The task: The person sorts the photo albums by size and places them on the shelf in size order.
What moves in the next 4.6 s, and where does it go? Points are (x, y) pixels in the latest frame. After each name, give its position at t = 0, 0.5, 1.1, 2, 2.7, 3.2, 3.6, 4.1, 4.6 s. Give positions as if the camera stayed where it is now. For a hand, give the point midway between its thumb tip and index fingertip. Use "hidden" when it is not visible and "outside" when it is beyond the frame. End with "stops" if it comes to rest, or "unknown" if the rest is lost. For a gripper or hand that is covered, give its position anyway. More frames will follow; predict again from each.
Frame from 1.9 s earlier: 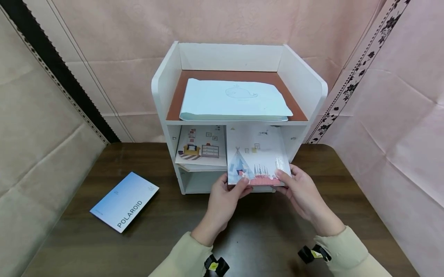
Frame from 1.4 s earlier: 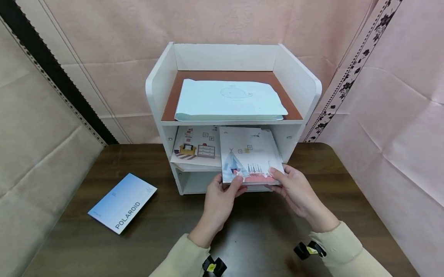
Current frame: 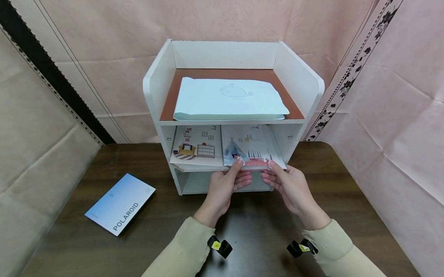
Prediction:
blue Polaroid photo album: (121, 204) (121, 204) (121, 204) (121, 204) (121, 204) (121, 204) (121, 204) (124, 204) (130, 212)
left hand: (239, 161) (239, 160) (241, 165) (215, 197) (178, 201) (143, 190) (122, 185) (118, 195) (123, 202)
right hand: (268, 164) (267, 163) (268, 166) (250, 184) (230, 195) (204, 199) (186, 202) (172, 206) (161, 210)

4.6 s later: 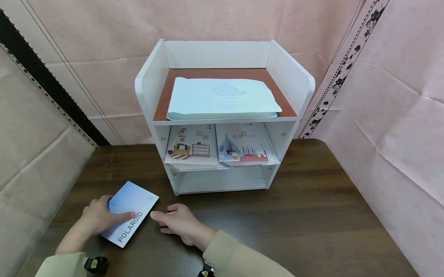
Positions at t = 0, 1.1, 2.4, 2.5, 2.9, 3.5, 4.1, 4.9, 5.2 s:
blue Polaroid photo album: (126, 213) (140, 220) (159, 227) (164, 226) (182, 223) (199, 219) (208, 216) (216, 201) (216, 200)
left hand: (119, 204) (125, 216) (145, 216) (149, 216) (168, 213) (185, 209) (194, 208) (200, 216) (202, 215)
right hand: (158, 211) (155, 218) (174, 213) (179, 212) (195, 208) (213, 207) (217, 210) (226, 198) (226, 197)

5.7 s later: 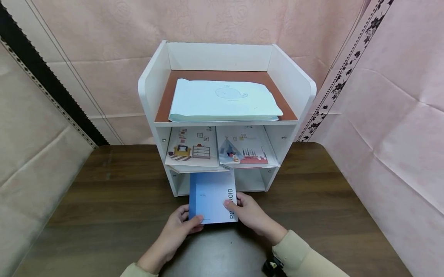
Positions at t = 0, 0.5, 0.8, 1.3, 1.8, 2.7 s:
blue Polaroid photo album: (213, 195) (208, 184) (206, 180) (201, 178) stops
left hand: (198, 210) (194, 200) (191, 198) (188, 196) (188, 198) (187, 194)
right hand: (223, 200) (217, 200) (215, 196) (211, 193) stops

